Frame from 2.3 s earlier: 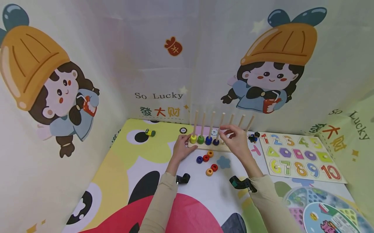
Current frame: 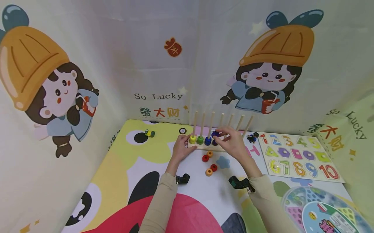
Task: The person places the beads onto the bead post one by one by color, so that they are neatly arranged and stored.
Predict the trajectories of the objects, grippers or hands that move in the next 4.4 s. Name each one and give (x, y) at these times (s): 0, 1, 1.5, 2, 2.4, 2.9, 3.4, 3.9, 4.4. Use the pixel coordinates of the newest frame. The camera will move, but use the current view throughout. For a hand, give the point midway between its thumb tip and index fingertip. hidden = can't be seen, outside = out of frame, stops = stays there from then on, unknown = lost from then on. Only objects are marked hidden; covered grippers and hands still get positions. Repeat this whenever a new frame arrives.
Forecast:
red bead: (214, 168) (214, 168) (214, 168) (214, 168) (214, 166) (217, 159) (228, 140) (237, 116) (234, 113)
right hand: (215, 135) (224, 113) (223, 136) (216, 166) (214, 169) (217, 162) (228, 141) (238, 118) (234, 114)

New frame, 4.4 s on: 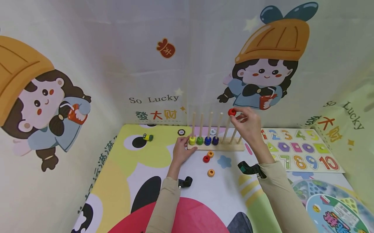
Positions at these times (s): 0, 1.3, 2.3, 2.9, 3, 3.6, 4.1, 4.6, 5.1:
red bead: (232, 112) (223, 143) stops
red bead: (206, 159) (206, 159) (205, 156) (218, 142) (221, 139) (232, 114) (230, 117) (224, 139) (224, 139)
right hand: (233, 113) (209, 156) (205, 160) (219, 145) (221, 141) (234, 116) (233, 113) (230, 126) (214, 151)

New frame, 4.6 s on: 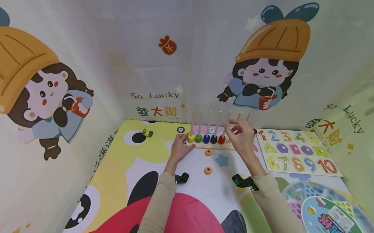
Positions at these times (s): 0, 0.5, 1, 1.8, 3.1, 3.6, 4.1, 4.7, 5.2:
orange bead: (208, 152) (208, 152) (209, 152) (223, 146) (240, 113) (230, 142) stops
right hand: (228, 124) (212, 149) (208, 154) (223, 147) (242, 112) (242, 123) (223, 153) (206, 172) (209, 169)

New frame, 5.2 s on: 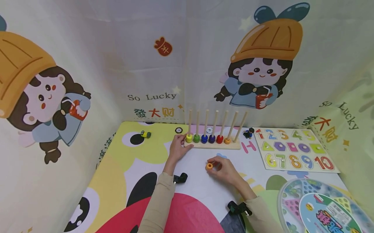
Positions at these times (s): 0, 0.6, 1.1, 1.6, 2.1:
orange bead: (209, 166) (223, 150) (234, 132) (238, 114) (234, 119)
right hand: (207, 168) (223, 152) (233, 134) (238, 115) (238, 111)

